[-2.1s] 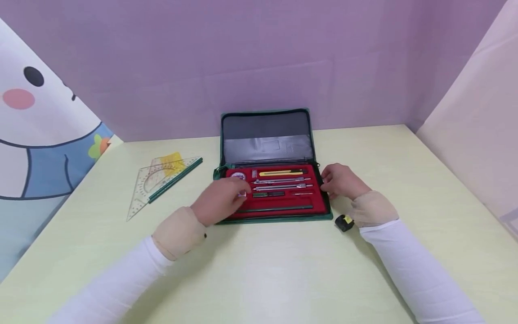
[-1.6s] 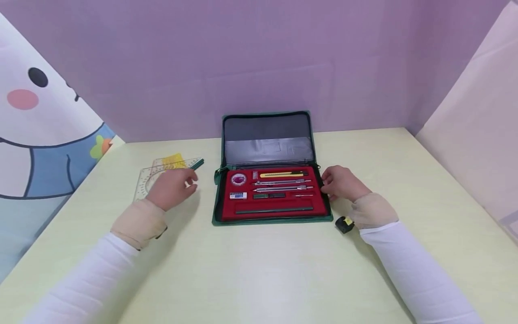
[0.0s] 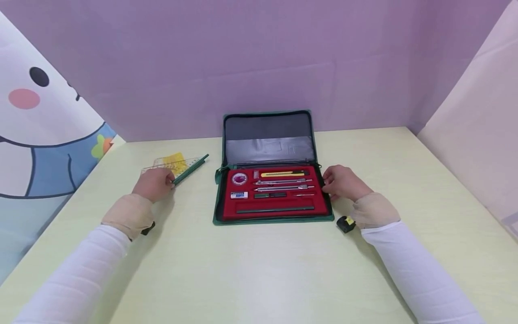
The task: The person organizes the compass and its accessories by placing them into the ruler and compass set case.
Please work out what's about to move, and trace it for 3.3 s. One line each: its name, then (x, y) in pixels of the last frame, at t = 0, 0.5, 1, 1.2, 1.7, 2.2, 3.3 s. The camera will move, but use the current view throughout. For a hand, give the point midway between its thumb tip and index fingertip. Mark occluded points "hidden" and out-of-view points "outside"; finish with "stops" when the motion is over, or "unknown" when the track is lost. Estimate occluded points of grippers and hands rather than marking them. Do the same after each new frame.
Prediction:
green pencil: (182, 176) (206, 177) (238, 185) (252, 192) (270, 204) (276, 207) (275, 207)
left hand: (171, 183) (193, 183) (221, 192) (233, 199) (251, 208) (258, 210) (254, 206)

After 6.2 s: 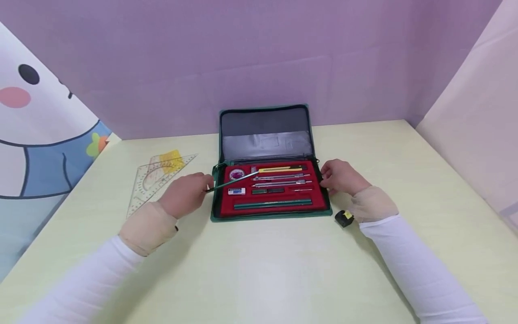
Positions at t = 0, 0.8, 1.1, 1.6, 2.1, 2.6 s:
green pencil: (227, 184) (267, 198) (271, 200) stops
left hand: (207, 190) (248, 204) (252, 205) (256, 205) (256, 208) unknown

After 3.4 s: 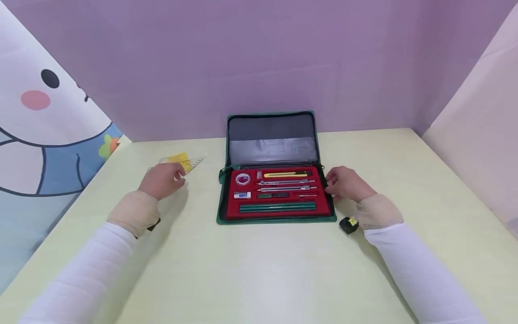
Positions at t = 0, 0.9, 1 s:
left hand: (182, 178) (166, 172) (167, 172)
right hand: (325, 186) (325, 151) (322, 149)

